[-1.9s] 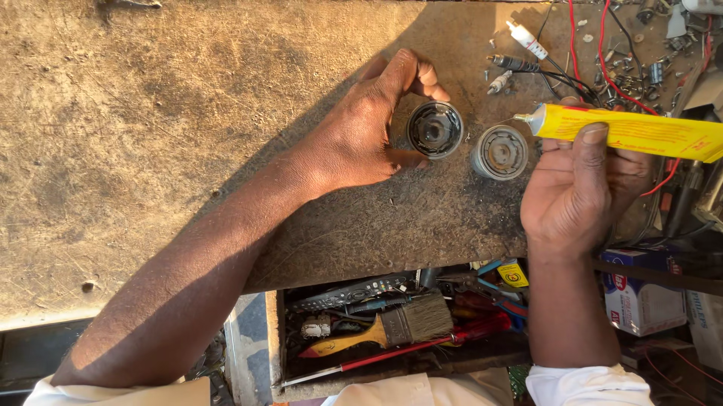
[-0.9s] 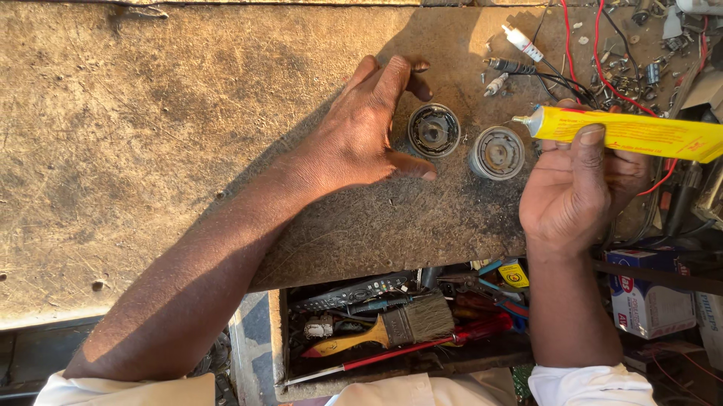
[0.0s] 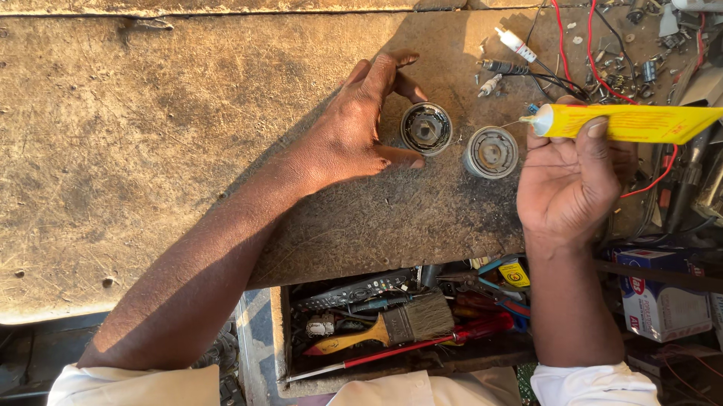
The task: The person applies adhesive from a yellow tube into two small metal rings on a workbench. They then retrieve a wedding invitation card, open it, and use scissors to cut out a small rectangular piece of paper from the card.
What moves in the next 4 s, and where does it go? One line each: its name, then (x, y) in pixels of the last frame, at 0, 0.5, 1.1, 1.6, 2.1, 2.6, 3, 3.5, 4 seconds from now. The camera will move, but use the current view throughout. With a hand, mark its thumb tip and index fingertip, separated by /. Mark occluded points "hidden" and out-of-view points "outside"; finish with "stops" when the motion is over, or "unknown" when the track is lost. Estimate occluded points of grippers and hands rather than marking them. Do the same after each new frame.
yellow adhesive tube: (621, 122) (557, 97) (483, 82) (533, 66) (538, 57) (562, 70) (602, 93) (622, 106) (570, 77)
small round metal ring with dark centre: (426, 127) (402, 106) (383, 104) (362, 59) (313, 10) (310, 15) (341, 9) stops
small round grey metal ring: (491, 152) (491, 152) (491, 152) (491, 152) (491, 152) (491, 152) (491, 152) (491, 152) (400, 120)
left hand: (418, 171)/(420, 54) (378, 127)/(381, 21) (337, 118)/(331, 9) (324, 72)/outside (282, 25)/outside (308, 38)/outside (376, 55)/outside (475, 196)/(455, 103) (390, 156)/(405, 97)
right hand: (598, 126)/(600, 115) (517, 103)/(557, 90) (435, 79)/(458, 67) (490, 63)/(505, 53) (532, 59)/(520, 57) (540, 73)/(538, 66) (574, 90)/(570, 89) (596, 98)/(590, 105) (544, 74)/(550, 64)

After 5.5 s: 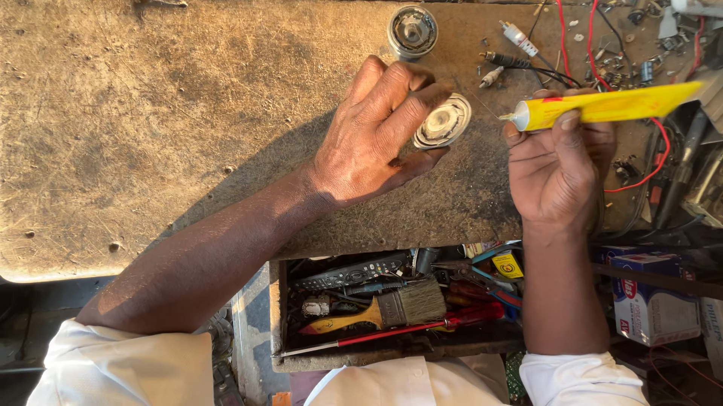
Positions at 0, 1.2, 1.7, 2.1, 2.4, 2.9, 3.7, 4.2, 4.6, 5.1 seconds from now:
yellow adhesive tube: (604, 107) (589, 99) (603, 92) (604, 92) (605, 93) (593, 104) (584, 103) (580, 105) stops
small round grey metal ring: (442, 121) (432, 135) (432, 123) (429, 123) (428, 123) (435, 143) stops
left hand: (436, 156)/(449, 90) (426, 153)/(434, 96) (437, 143)/(443, 77) (423, 125)/(443, 72) (432, 142)/(451, 73) (428, 152)/(463, 117) (413, 150)/(442, 127) (416, 156)/(441, 128) (416, 150)/(449, 120) (417, 158)/(453, 129)
right hand: (570, 118)/(573, 103) (572, 112)/(568, 105) (575, 104)/(570, 93) (582, 102)/(577, 91) (582, 100)/(577, 92) (562, 110)/(563, 108) stops

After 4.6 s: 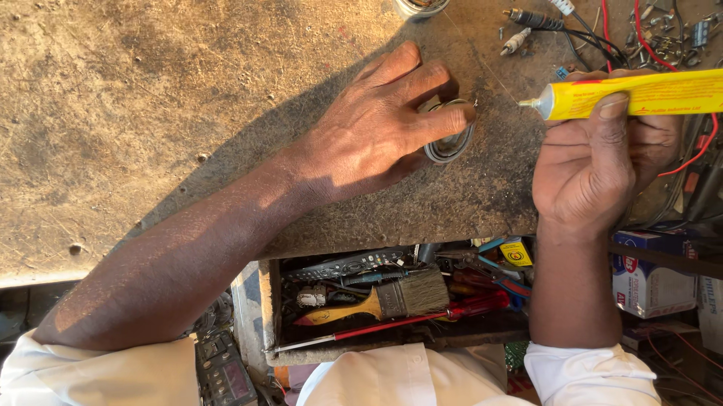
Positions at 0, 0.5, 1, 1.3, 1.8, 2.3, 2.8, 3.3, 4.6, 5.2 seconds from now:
yellow adhesive tube: (638, 95) (636, 96) (635, 95) (637, 95) (635, 95) (633, 94) (633, 95) (624, 92) (603, 100) (595, 103)
left hand: (426, 147)/(470, 115) (427, 156)/(474, 125) (428, 163)/(462, 130) (420, 153)/(458, 117) (418, 160)/(458, 126) (418, 154)/(456, 117) (423, 147)/(456, 88) (433, 182)/(456, 67) (433, 184)/(460, 52) (435, 176)/(467, 59)
right hand: (612, 103)/(617, 98) (610, 102)/(614, 98) (606, 100)/(611, 93) (605, 101)/(610, 96) (604, 99)/(609, 94) (599, 106)/(608, 99) (595, 103)/(604, 96) (579, 105)/(591, 91) (536, 108)/(558, 93) (525, 112)/(552, 98)

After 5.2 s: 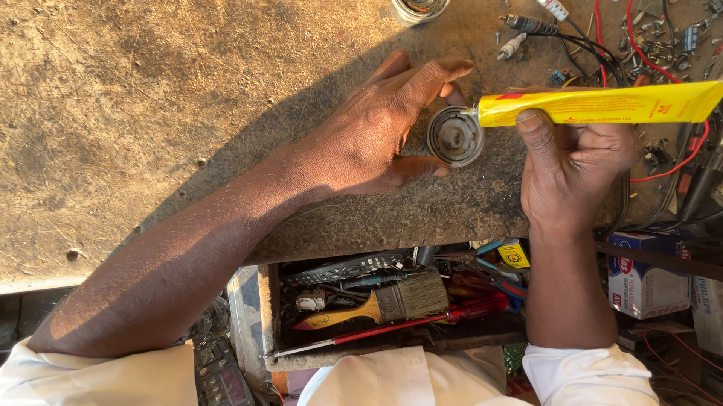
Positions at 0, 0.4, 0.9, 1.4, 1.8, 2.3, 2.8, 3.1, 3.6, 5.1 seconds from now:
yellow adhesive tube: (596, 106) (628, 80) (609, 75) (612, 73) (611, 73) (610, 73) (621, 73) (618, 72) (603, 74) (572, 32)
left hand: (439, 178)/(472, 63) (440, 178)/(476, 63) (436, 195)/(469, 61) (441, 192)/(467, 62) (442, 190)/(469, 64) (440, 193)/(467, 68) (441, 191)/(469, 68) (441, 193)/(469, 70) (440, 100)/(439, 56) (409, 75)/(426, 66)
right hand: (527, 115)/(554, 101) (591, 97)/(585, 88) (621, 91)/(607, 77) (615, 92)/(610, 73) (608, 92)/(603, 73) (607, 92)/(600, 74) (602, 91)/(601, 72) (603, 89)/(600, 67) (607, 87)/(597, 80) (541, 54)/(572, 19)

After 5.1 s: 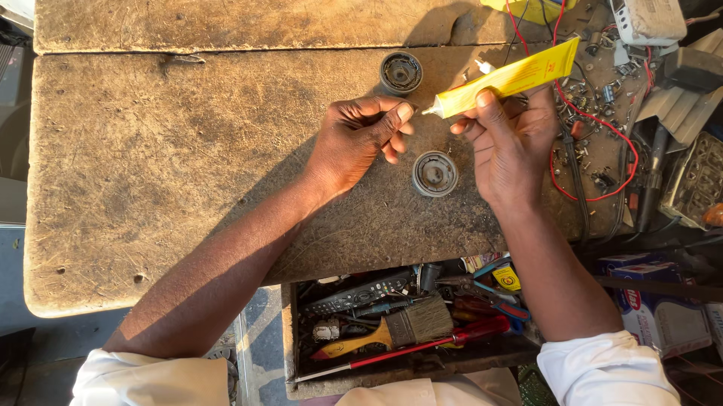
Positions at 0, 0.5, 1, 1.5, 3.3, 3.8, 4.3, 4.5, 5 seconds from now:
yellow adhesive tube: (506, 81) (497, 85) (497, 93) (466, 110) (455, 164) stops
small black tube cap: (407, 116) (416, 115) (412, 120) (392, 124) (520, 277) (520, 277) hidden hidden hidden
left hand: (401, 116)/(413, 110) (410, 123)/(422, 105) (421, 134)/(421, 112) (403, 129)/(398, 125) unknown
right hand: (487, 95)/(504, 73) (475, 100)/(490, 80) (475, 110)/(490, 91) (453, 124)/(455, 109) outside outside outside outside outside

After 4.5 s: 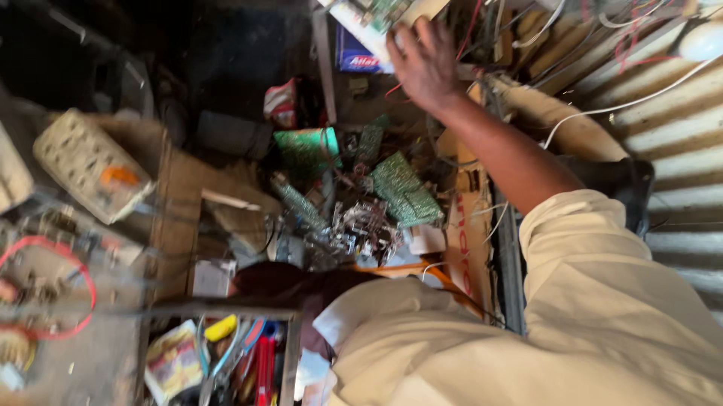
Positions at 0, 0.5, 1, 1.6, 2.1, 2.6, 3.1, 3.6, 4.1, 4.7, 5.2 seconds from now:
white wedding invitation envelope: (378, 27) outside outside outside (441, 12) outside (390, 18) (310, 152) (278, 343) (254, 391) (230, 358)
left hand: (191, 231)/(107, 187) (377, 25)/outside (403, 6)/outside outside outside outside outside (183, 223)/(207, 207) outside outside outside
right hand: (389, 47)/(386, 21) (409, 20)/(403, 2) (413, 4)/outside (411, 23)/(414, 27) (454, 53)/(459, 53) outside outside (386, 106)/(386, 93) (311, 293)/(325, 293) (267, 332)/(249, 320) (268, 320)/(257, 309)

